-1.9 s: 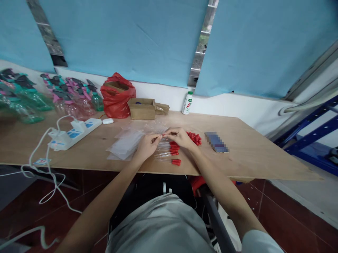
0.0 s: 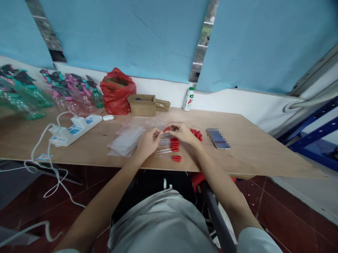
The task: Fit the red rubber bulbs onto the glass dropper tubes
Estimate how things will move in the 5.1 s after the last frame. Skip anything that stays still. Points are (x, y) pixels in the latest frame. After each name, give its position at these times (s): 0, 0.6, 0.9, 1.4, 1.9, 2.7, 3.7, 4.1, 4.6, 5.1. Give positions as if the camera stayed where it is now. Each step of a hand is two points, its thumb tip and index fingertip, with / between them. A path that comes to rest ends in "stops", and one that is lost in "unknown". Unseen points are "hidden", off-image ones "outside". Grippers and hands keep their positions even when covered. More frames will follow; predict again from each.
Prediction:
right hand: (164, 132)/(164, 130) (165, 132)/(165, 130) (165, 133)/(165, 132) (165, 132)/(167, 130) (166, 127)/(167, 128) (163, 129)/(164, 129) (164, 133)/(163, 134) (164, 133)/(162, 136) (163, 133)/(161, 136) (164, 133)/(163, 131)

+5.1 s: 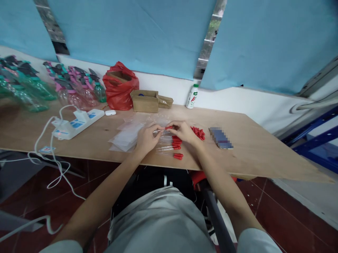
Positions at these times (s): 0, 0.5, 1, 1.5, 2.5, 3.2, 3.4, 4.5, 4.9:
clear glass dropper tube: (160, 131) (161, 129) (161, 130) (161, 128) (162, 125) (159, 124) stops
left hand: (163, 130)/(164, 130) (164, 128)/(163, 133) (164, 130)/(164, 133) (164, 129)/(163, 130) (157, 120)/(161, 124) (142, 113)/(149, 126) (142, 112)/(150, 126) (142, 113)/(151, 126) (145, 115)/(151, 126)
right hand: (166, 130)/(165, 128) (167, 130)/(166, 128) (166, 131)/(166, 129) (169, 129)/(168, 126) (169, 125)/(168, 123) (168, 123)/(166, 121) (168, 124)/(168, 123) stops

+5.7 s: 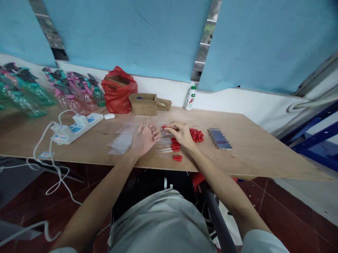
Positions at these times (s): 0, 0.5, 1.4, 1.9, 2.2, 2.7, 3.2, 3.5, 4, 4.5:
red rubber bulb: (164, 127) (166, 125) (175, 137) stops
clear glass dropper tube: (157, 128) (158, 126) (165, 137) (166, 139) (166, 139) (166, 139) hidden hidden hidden hidden
clear glass dropper tube: hidden hidden hidden hidden hidden (170, 130) (165, 132) (161, 132) stops
left hand: (144, 119)/(150, 129) (145, 118)/(151, 125) (161, 132)/(162, 135) (159, 131)/(160, 134) (159, 131)/(159, 133) (158, 130)/(159, 132) (163, 134)/(164, 133) (161, 134)/(163, 135) (161, 133)/(161, 133) (161, 132)/(161, 133)
right hand: (165, 130)/(164, 128) (165, 128)/(165, 123) (174, 139)/(174, 139) (173, 129)/(172, 132) (172, 133)/(171, 135) (173, 133)/(172, 133) (167, 133)/(167, 133) (179, 124)/(180, 126) (185, 127)/(187, 127) (189, 128)/(190, 129)

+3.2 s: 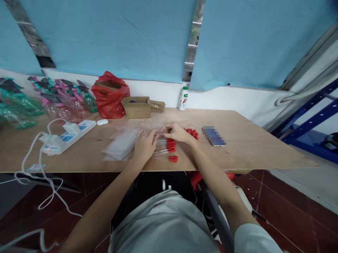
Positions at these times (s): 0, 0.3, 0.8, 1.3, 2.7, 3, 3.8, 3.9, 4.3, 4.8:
red rubber bulb: hidden hidden hidden (184, 127) (164, 129) (163, 130) (163, 133) stops
left hand: (158, 136)/(159, 135) (156, 136)/(158, 137) (156, 135)/(156, 135) (155, 135)/(156, 135) (157, 134)/(159, 136) (158, 134)/(160, 135) (158, 136)/(162, 135) (158, 136)/(162, 135) (157, 134)/(156, 143) (157, 135)/(159, 141)
right hand: (161, 135)/(161, 135) (173, 125)/(175, 127) (179, 128)/(182, 128) (183, 128)/(184, 129) (163, 132)/(162, 129) (162, 133)/(161, 131) (161, 136)/(161, 134) stops

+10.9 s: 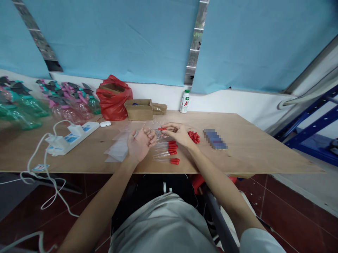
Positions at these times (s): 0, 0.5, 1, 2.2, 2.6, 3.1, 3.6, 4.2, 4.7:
clear glass dropper tube: (154, 130) (154, 130) (155, 132) (154, 130) (154, 131) (158, 135) (160, 140) stops
red rubber bulb: (162, 129) (162, 130) (162, 131) (162, 130) (162, 129) (169, 134) (171, 140) stops
left hand: (136, 126)/(144, 133) (138, 126)/(145, 133) (138, 126)/(146, 134) (141, 127)/(148, 130) (142, 126)/(145, 130) (149, 133)/(150, 139) (150, 135)/(150, 137) stops
right hand: (163, 132)/(161, 128) (162, 132)/(163, 130) (163, 133)/(163, 132) (162, 132)/(161, 129) (163, 132)/(162, 128) (166, 137)/(165, 136) (168, 145)/(168, 145) (164, 154)/(168, 150) (169, 134)/(168, 136)

